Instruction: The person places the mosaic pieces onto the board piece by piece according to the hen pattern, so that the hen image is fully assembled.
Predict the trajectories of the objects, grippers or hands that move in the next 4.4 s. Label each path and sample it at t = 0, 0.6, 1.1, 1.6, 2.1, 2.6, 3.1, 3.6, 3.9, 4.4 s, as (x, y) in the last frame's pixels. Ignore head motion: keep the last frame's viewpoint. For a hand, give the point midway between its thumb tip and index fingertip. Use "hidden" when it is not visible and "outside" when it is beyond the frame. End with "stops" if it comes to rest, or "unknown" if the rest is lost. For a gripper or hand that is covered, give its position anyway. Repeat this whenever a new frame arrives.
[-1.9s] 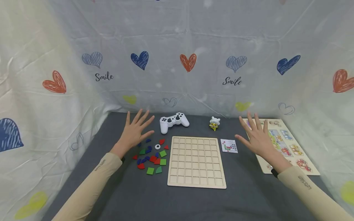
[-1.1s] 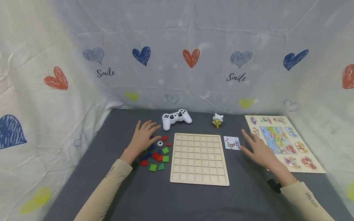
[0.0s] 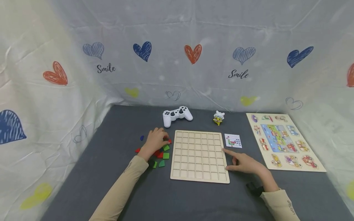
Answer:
small red triangle piece: (170, 141) (170, 141) (171, 140) (173, 140) (178, 143) (179, 144) stops
left hand: (168, 142) (170, 142) (171, 142) (174, 142) (178, 145) (178, 146) (179, 146) (176, 145) (172, 144) (164, 139)

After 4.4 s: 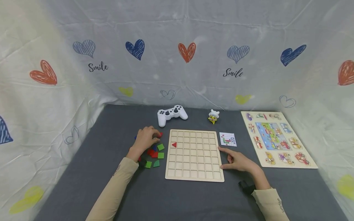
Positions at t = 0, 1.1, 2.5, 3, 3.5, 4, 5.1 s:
red quarter-circle piece: (160, 134) (162, 134) (175, 136) (178, 137) (179, 138) stops
left hand: (159, 139) (160, 135) (173, 139) (175, 140) (178, 139) (177, 137) (175, 141)

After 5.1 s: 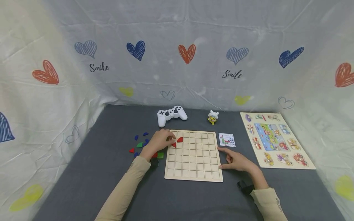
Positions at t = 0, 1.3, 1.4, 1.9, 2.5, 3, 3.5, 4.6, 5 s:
round white eye piece: hidden (155, 140) (155, 140) (155, 139) (164, 139) (172, 140) (176, 141) (176, 143) (179, 144)
left hand: (174, 141) (155, 140) (155, 140) (155, 140) (165, 140) (172, 143) (177, 143) stops

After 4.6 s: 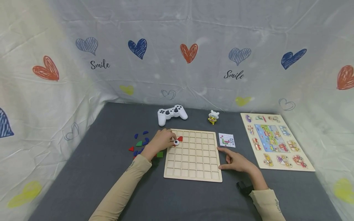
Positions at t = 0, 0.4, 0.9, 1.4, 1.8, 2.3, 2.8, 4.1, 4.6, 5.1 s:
light green square piece: (160, 146) (160, 146) (160, 146) (160, 146) (160, 146) (160, 146) (161, 145) (175, 150) (179, 150) (179, 151)
left hand: (175, 142) (176, 145) (176, 145) (173, 145) (166, 144) (161, 146) (160, 147) (174, 151) (178, 152) (178, 152)

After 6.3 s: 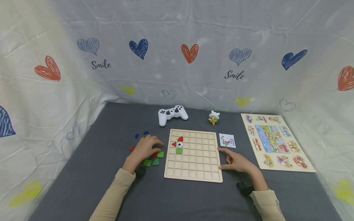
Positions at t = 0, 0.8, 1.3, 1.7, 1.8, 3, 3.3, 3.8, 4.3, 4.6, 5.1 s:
light green square piece: (160, 154) (161, 155) (164, 153) (171, 155) (172, 156) (179, 158) stops
left hand: (161, 148) (161, 156) (165, 155) (171, 157) (173, 157) (179, 160) (178, 159) (169, 156) (157, 152) (151, 149) (143, 147)

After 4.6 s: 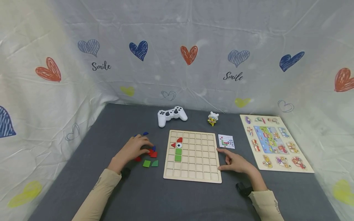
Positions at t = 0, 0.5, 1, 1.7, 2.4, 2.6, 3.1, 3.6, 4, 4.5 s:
dark green quarter-circle piece: (139, 144) (139, 144) (138, 145) (139, 145) (149, 148) (153, 150) (162, 155) (170, 158) (175, 161) (178, 164)
left hand: (150, 150) (142, 147) (139, 145) (140, 146) (150, 150) (153, 152) (163, 156) (171, 160) (176, 164) (179, 165)

